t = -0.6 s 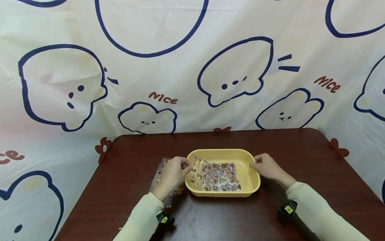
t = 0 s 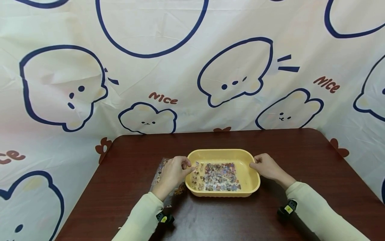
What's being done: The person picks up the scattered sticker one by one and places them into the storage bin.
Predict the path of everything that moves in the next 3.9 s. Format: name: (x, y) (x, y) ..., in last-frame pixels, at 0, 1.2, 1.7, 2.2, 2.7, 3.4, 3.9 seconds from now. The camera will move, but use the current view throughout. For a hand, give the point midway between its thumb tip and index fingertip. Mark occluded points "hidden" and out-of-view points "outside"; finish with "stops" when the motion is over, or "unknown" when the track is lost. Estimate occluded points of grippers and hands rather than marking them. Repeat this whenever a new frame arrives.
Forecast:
left hand: (188, 168) (174, 159) (168, 158) (161, 159) (157, 164) (156, 181) (156, 182)

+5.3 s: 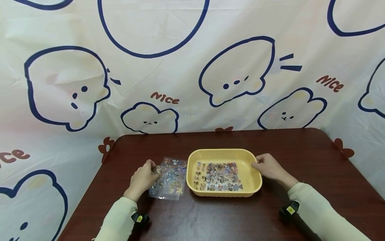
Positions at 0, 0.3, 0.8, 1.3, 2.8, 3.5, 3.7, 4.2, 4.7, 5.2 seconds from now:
clear sheet of blue and white stickers: (166, 179) (164, 176) (163, 172) (163, 169) (167, 163) (177, 161) (181, 162) (190, 163) (198, 164) (206, 166)
left hand: (153, 171) (152, 169) (150, 165) (149, 161) (151, 155) (161, 154) (166, 155) (175, 157) (183, 159) (191, 159)

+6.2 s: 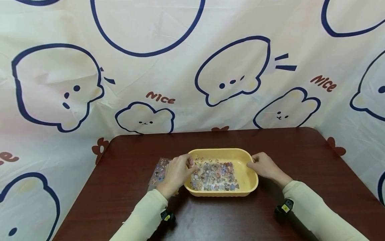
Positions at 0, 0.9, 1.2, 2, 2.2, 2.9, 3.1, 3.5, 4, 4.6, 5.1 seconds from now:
left hand: (192, 167) (186, 159) (179, 158) (162, 163) (159, 168) (156, 176) (157, 177) (156, 176) (156, 175) (155, 172) (154, 170)

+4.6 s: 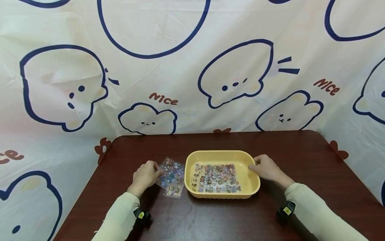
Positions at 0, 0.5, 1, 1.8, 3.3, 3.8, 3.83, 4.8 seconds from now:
clear sheet of multicolored stickers: (170, 173) (169, 171) (169, 169) (165, 165) (171, 156) (178, 157) (179, 157) (197, 166)
left hand: (157, 172) (155, 170) (154, 168) (148, 163) (153, 156) (162, 157) (163, 158) (181, 164)

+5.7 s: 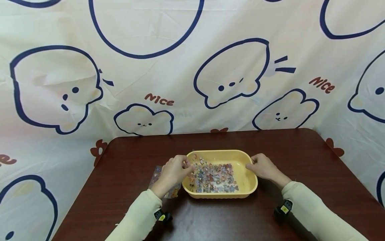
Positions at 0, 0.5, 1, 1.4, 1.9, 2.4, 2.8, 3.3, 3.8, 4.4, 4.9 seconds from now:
clear sheet of multicolored stickers: (202, 173) (204, 175) (206, 177) (213, 179) stops
left hand: (189, 168) (191, 169) (191, 171) (188, 167) (185, 165) (180, 163) (177, 163) (169, 163) (162, 164) (157, 166) (157, 173)

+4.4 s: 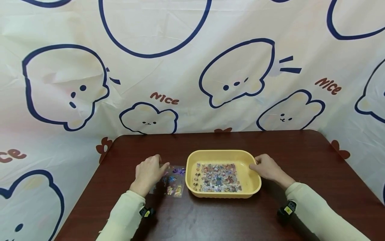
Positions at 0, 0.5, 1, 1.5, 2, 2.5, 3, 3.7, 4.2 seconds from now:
clear sheet of purple and yellow stickers: (169, 181) (169, 181) (169, 180) (170, 180) (170, 179) (171, 178) (170, 178) (169, 177) (166, 173)
left hand: (161, 164) (161, 171) (161, 176) (162, 175) (162, 173) (163, 169) (157, 172) (155, 170) (151, 167)

